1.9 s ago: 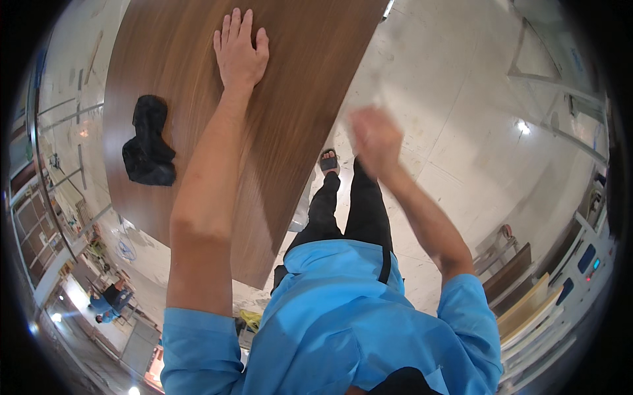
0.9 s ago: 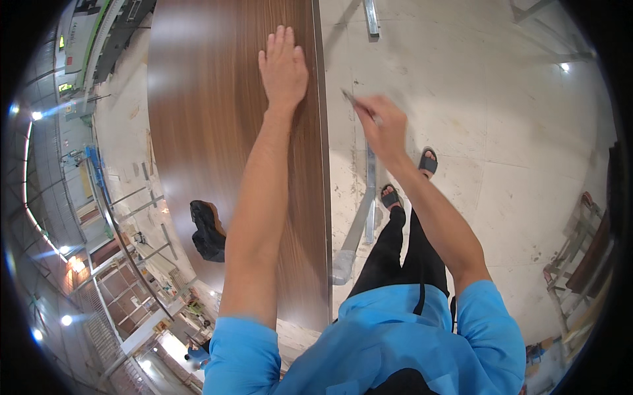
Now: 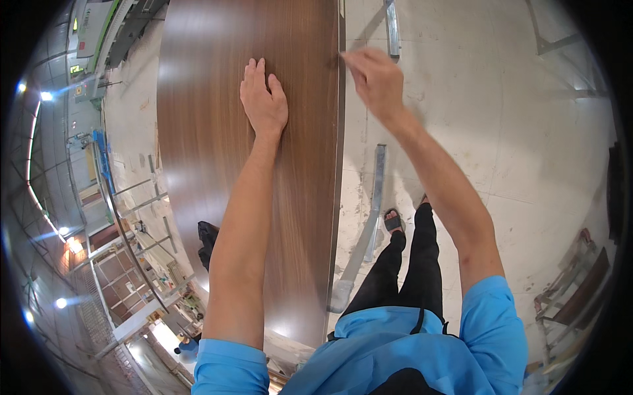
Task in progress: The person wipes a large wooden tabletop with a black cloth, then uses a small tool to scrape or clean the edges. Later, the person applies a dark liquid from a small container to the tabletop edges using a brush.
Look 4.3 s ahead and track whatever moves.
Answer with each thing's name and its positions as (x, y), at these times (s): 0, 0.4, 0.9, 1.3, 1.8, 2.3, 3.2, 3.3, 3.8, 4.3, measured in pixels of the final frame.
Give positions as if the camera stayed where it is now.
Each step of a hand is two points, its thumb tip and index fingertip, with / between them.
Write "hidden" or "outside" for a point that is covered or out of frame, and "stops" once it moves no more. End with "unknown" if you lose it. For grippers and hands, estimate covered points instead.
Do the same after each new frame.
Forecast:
small metal scraper blade: (341, 55) (347, 20) (354, 31) (351, 155) (344, 175) (351, 230) outside outside outside outside
left hand: (272, 78)/(260, 62) (276, 83)/(263, 65) (279, 83)/(267, 65) (280, 82)/(269, 63) (279, 81)/(269, 63) (277, 82)/(265, 65) outside outside outside outside
right hand: (354, 63)/(346, 58) (361, 29)/(351, 22) (365, 40)/(357, 38) (372, 160)/(352, 153) (362, 186)/(350, 176) (367, 233)/(358, 228) outside outside outside outside

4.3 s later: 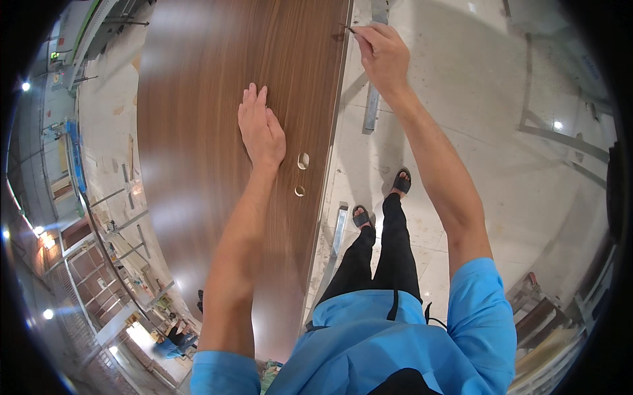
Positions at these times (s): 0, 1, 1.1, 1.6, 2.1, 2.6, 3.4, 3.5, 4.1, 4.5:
black cloth: (201, 301) (201, 301) (201, 301) (201, 301) (201, 301) (201, 301) (216, 311) (214, 309) outside outside
small metal scraper blade: (351, 30) (359, 20) (352, 4) (383, 79) (404, 160) (413, 227) (424, 206) (423, 206) (442, 81) outside
left hand: (267, 110)/(263, 88) (268, 116)/(263, 93) (267, 116)/(262, 93) (268, 112)/(263, 90) (290, 114)/(278, 90) (353, 133)/(348, 101) (216, 288)/(217, 295) (218, 281)/(217, 286) (351, 24)/outside outside
right hand: (363, 48)/(354, 39) (366, 33)/(360, 24) (358, 14)/(354, 7) (348, 137)/(339, 132) (354, 245)/(347, 238) (416, 234)/(414, 229) (427, 215)/(428, 209) (426, 212)/(426, 206) (443, 86)/(442, 81) outside

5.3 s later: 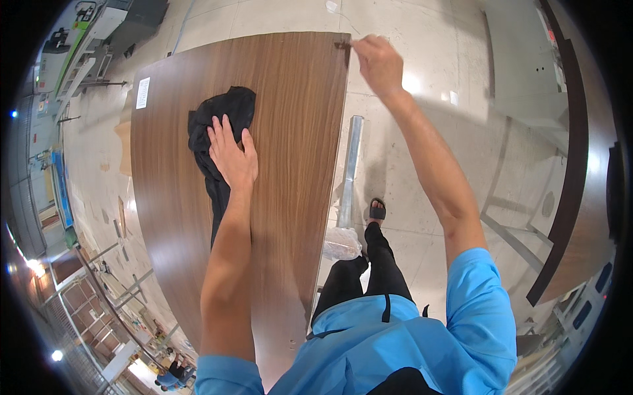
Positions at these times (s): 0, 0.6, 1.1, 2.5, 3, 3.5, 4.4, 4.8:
black cloth: (213, 138) (213, 140) (246, 266) (253, 92) (230, 112) (240, 100) (214, 156) (213, 160)
small metal scraper blade: (348, 43) (344, 125) (431, 244) (342, 63) (336, 56) (347, 70) (355, 61) (360, 62)
left hand: (244, 130)/(222, 115) (246, 132)/(224, 117) (279, 250)/(263, 237) (220, 94)/(206, 91) (199, 126)/(184, 128) (219, 129)/(203, 126) (205, 173)/(199, 183) (205, 184)/(198, 189)
right hand: (361, 50)/(351, 45) (357, 132)/(343, 128) (431, 245)/(431, 239) (348, 67)/(344, 63) (339, 57)/(334, 58) (352, 70)/(349, 72) (356, 60)/(351, 63) (359, 62)/(356, 64)

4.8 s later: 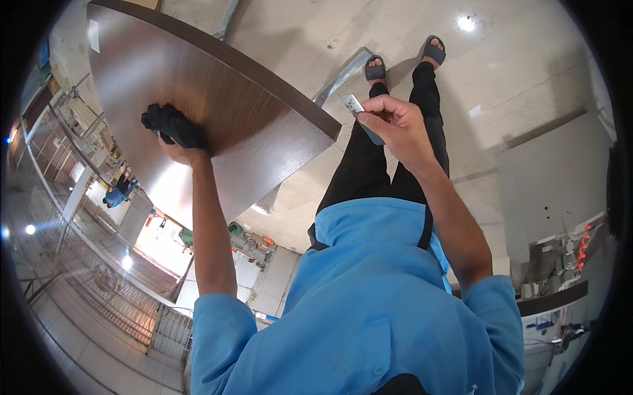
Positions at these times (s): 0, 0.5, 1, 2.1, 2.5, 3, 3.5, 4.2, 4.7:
black cloth: (175, 125) (176, 126) (170, 131) (198, 125) (210, 123) (163, 114) (162, 113) (163, 111) (152, 107)
small metal scraper blade: (360, 115) (356, 114) (356, 131) (350, 132) (364, 135) (359, 136) (364, 138) (390, 115) (342, 111)
left hand: (169, 130)/(162, 124) (172, 124)/(164, 123) (165, 128)/(159, 125) (201, 128)/(184, 122) (195, 128)/(175, 121) (149, 121)/(145, 112) (154, 119)/(149, 106) (152, 119)/(141, 113) (141, 107)/(137, 101)
right hand: (357, 116)/(355, 111) (356, 115)/(355, 112) (361, 137)/(365, 131) (359, 136)/(353, 129) (370, 142)/(365, 132) (347, 142)/(345, 145) (349, 147)/(352, 162) (380, 110)/(369, 120) (324, 114)/(326, 127)

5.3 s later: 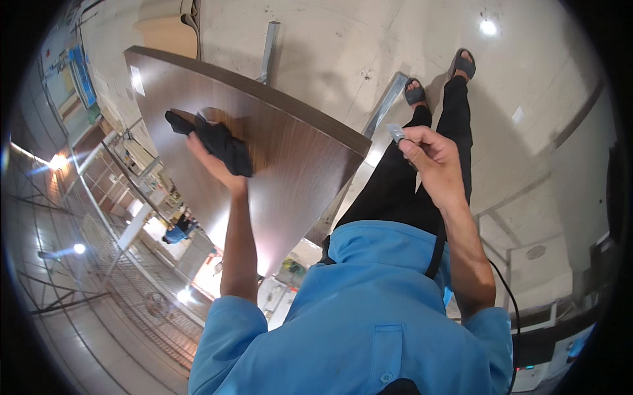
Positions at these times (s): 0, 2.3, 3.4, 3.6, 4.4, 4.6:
black cloth: (216, 140) (270, 191) (297, 178) (301, 176) stops
small metal scraper blade: (400, 138) (341, 101) (385, 140) (366, 132) (369, 122) (370, 119)
left hand: (216, 140)/(199, 131) (370, 151)/(301, 141) unknown
right hand: (403, 142)/(398, 141) (355, 99)/(336, 103) (399, 124)/(375, 138) (392, 118)/(367, 132) (404, 117)/(383, 129) (419, 130)/(399, 142)

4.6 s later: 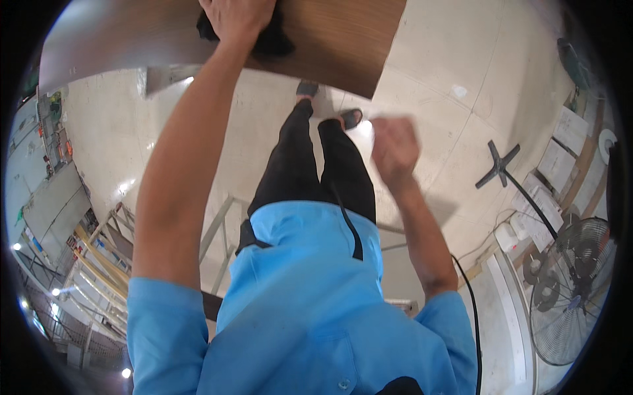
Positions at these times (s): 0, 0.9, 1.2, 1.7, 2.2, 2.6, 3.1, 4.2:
black cloth: (257, 32) (254, 29) (257, 27) (256, 26) (256, 25) (255, 24) (254, 23) outside
small metal scraper blade: (369, 91) (383, 96) (393, 85) (375, 88) (389, 68) (388, 75) (374, 100) (412, 133)
right hand: (377, 130)/(367, 120) (377, 110)/(382, 107) (391, 98)/(394, 95) (390, 97)/(391, 93) (396, 88)/(397, 86) (393, 80)/(391, 78) (382, 105)/(374, 100) (409, 140)/(413, 139)

